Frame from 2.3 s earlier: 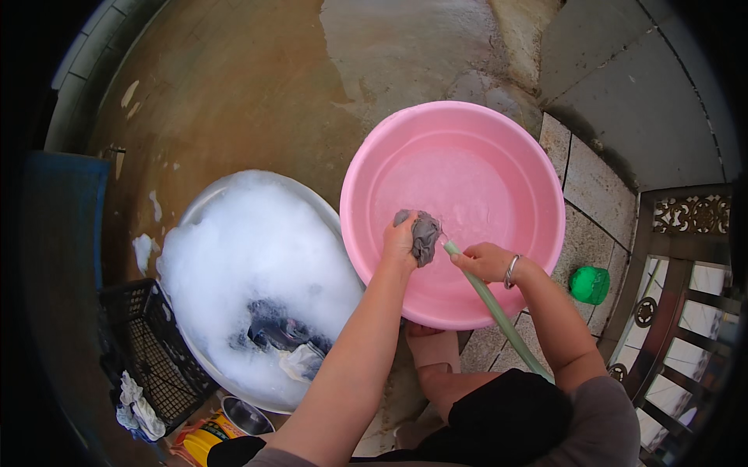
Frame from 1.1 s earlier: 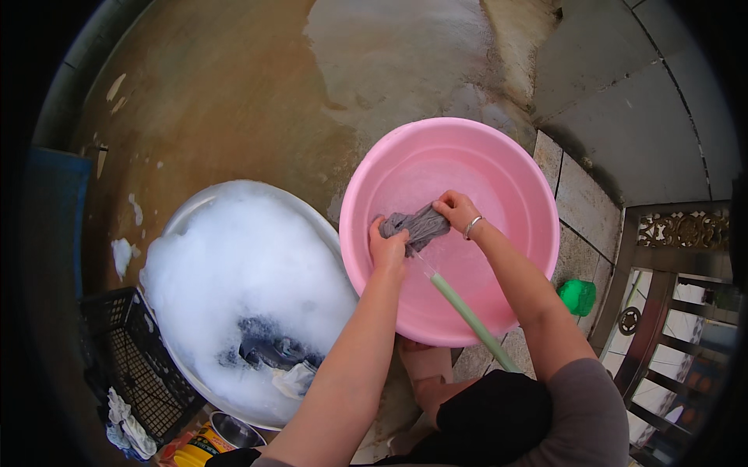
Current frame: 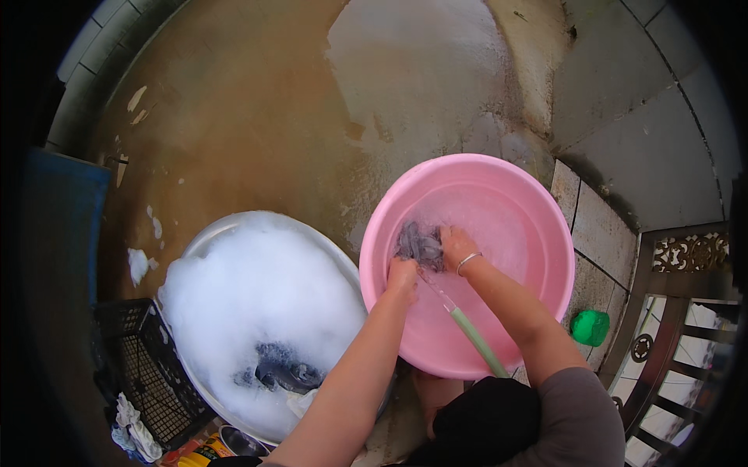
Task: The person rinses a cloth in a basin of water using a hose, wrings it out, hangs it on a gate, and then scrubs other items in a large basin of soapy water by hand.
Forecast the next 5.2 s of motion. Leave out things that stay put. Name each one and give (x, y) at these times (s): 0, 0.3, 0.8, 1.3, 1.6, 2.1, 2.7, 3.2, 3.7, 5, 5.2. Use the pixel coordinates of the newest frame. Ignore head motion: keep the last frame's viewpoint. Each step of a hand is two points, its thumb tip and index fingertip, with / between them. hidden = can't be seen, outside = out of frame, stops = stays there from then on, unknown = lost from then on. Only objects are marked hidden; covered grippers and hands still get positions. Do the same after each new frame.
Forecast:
grey cloth: (421, 246) (418, 251) (425, 263) (417, 263) (420, 254) (423, 273) (431, 265) (452, 289) (436, 328) (499, 334) (456, 300)
light green hose: (478, 341) (478, 341) (478, 341) (478, 341) (478, 341) (478, 341) (482, 346) (512, 318) (553, 304) (567, 276) (549, 325)
left hand: (415, 254)/(412, 255) (404, 244)/(423, 253) (418, 253)/(424, 263) (404, 245)/(422, 250) (409, 233)/(424, 231) (413, 243)/(428, 251) (433, 252)/(436, 259) (458, 296)/(452, 290) (466, 368)/(474, 349) (498, 353)/(494, 332) (461, 271)/(464, 276)
right hand: (447, 244)/(449, 231) (416, 246)/(422, 237) (426, 240)/(437, 239) (417, 252)/(416, 248) (419, 250)/(424, 245) (415, 246)/(419, 237) (460, 336)/(459, 339) (498, 315)/(500, 316) (541, 297)/(541, 296) (525, 252)/(524, 258) (504, 286)/(501, 288)

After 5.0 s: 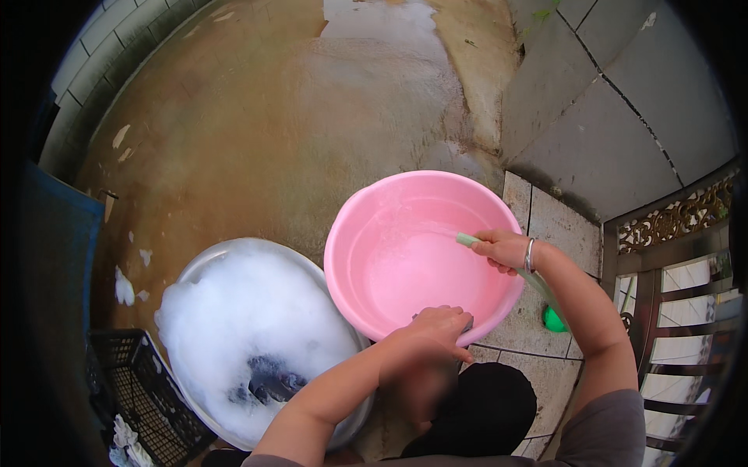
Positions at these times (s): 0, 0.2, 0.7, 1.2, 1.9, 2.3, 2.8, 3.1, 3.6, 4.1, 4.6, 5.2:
grey cloth: (464, 323) (424, 302) (412, 279) (417, 283) (400, 278) (407, 283) (381, 263) (387, 259) (394, 250) (395, 242) (397, 259) (384, 258)
light green hose: (503, 253) (500, 301) (475, 321) (467, 323) stops
left hand: (466, 341)/(460, 323) (425, 276)/(429, 281) (396, 260)/(405, 264) (400, 266)/(407, 268) (390, 265)/(403, 267) (394, 269)/(402, 277) (375, 272)/(369, 260) (381, 259)/(378, 249) (389, 241)/(390, 229) (380, 261)/(367, 262) (380, 243)/(392, 241) (369, 253)/(382, 261)
right hand: (473, 248)/(476, 254) (461, 281)/(462, 285) (441, 305)/(445, 309) (433, 280)/(439, 297) (388, 268)/(394, 266) (393, 265)/(397, 272) (420, 239)/(428, 235) (425, 268)/(420, 257) (395, 231)/(387, 233) (419, 237)/(422, 220) (387, 231)/(394, 242) (387, 254)/(383, 254)

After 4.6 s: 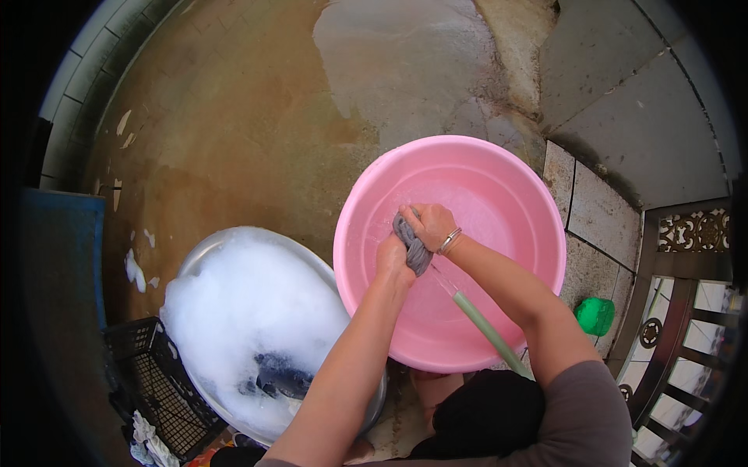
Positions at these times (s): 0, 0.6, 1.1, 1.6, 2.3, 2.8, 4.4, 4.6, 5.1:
grey cloth: (413, 244) (399, 241) (387, 222) (401, 234) (385, 248) (401, 231) (402, 236) (400, 245) (389, 237)
left hand: (394, 224)/(407, 221) (381, 235)/(396, 242) (378, 216)/(392, 208) (381, 214)/(392, 218) (370, 223)/(392, 225) (389, 249)/(377, 247) (380, 237)/(386, 243) (383, 237)/(393, 245) (382, 221)/(399, 214)
right hand: (401, 212)/(409, 223) (402, 238)/(398, 237) (391, 220)/(394, 195) (387, 211)/(386, 207) (376, 237)/(373, 240) (434, 225)/(429, 216) (414, 222)/(418, 206) (418, 263)/(415, 251) (387, 240)/(389, 224)

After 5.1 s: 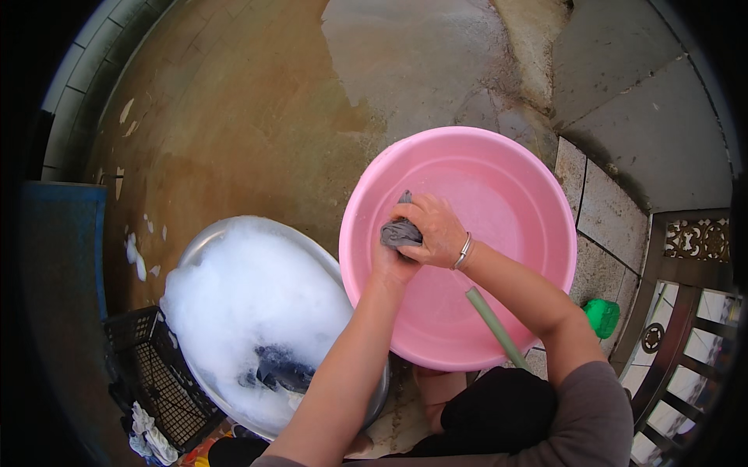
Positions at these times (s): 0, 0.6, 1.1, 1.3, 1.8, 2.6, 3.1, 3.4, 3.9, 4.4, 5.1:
grey cloth: (401, 230) (421, 232) (411, 241) (402, 239) (420, 262) (428, 237) (438, 251) (429, 244) (434, 244) (416, 249) (431, 246)
left hand: (394, 213)/(412, 206) (397, 223)/(399, 230) (399, 230)/(418, 238) (382, 228)/(403, 227) (401, 232)/(414, 240) (408, 226)/(425, 225) (424, 229)/(446, 238) (452, 258)/(449, 254) (450, 258)/(439, 248) (402, 222)/(416, 223) (453, 251)/(451, 240)
right hand: (400, 232)/(402, 217) (418, 214)/(423, 208) (406, 229)/(406, 227) (393, 235)/(400, 241) (417, 258)/(415, 245) (422, 216)/(422, 212) (423, 223)/(427, 222) (416, 217)/(414, 224) (414, 215)/(419, 232) (408, 218)/(409, 227) (420, 224)/(413, 224)

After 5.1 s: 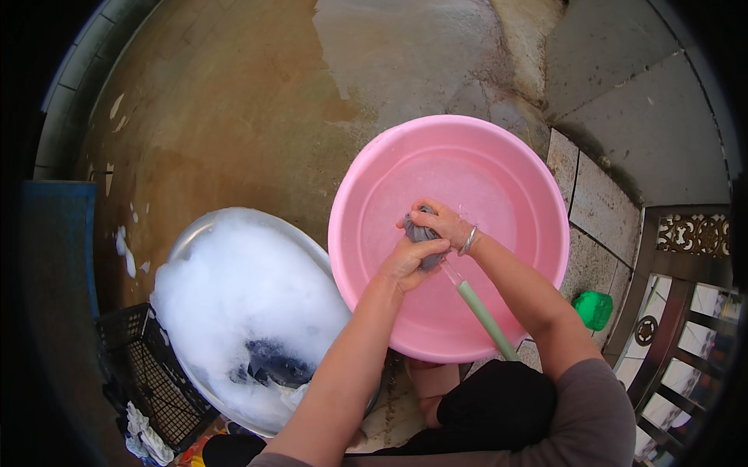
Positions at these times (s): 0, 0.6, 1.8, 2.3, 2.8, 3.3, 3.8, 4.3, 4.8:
grey cloth: (423, 236) (424, 242) (416, 228) (424, 243) (426, 237) (411, 232) (408, 250) (418, 248) (406, 239)
left hand: (446, 241)/(444, 231) (440, 250)/(427, 233) (389, 214)/(415, 204) (391, 219)/(420, 215) (453, 248)/(446, 245) (419, 224)/(424, 218) (393, 215)/(412, 211) (405, 224)/(419, 229) (385, 219)/(413, 211)
right hand: (412, 214)/(405, 215) (407, 212)/(407, 222) (409, 196)/(408, 200) (413, 219)/(413, 207) (403, 214)/(403, 226) (406, 204)/(410, 212) (401, 260)/(401, 235) (408, 217)/(412, 227) (397, 244)/(402, 222)

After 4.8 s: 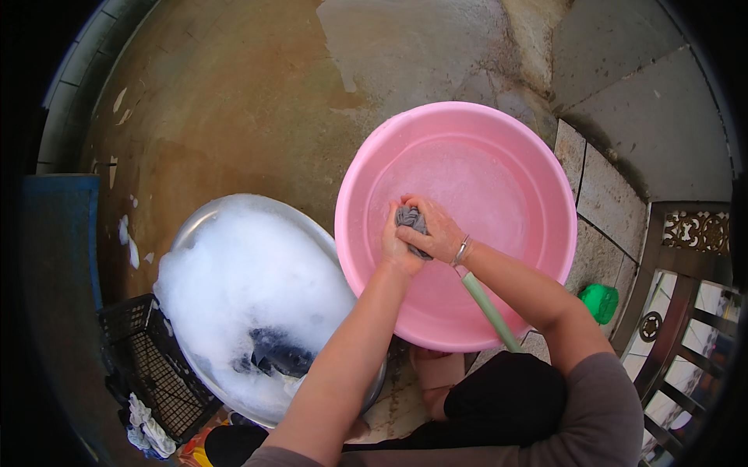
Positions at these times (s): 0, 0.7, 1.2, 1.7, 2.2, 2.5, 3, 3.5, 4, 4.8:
grey cloth: (411, 226) (433, 244) (432, 246) (433, 241) (384, 214) (392, 232) (310, 336) hidden hidden hidden
left hand: (390, 206)/(418, 198) (416, 204)/(445, 208) (408, 207)/(437, 211) (410, 206)/(434, 203) (357, 187)/(384, 184) (369, 199)/(389, 198) (248, 274)/(320, 288) unknown
right hand: (402, 231)/(407, 209) (416, 209)/(411, 210) (414, 216)/(415, 220) (411, 210)/(413, 202) (486, 227)/(492, 221) (376, 240)/(386, 196) (278, 275)/(306, 283) unknown

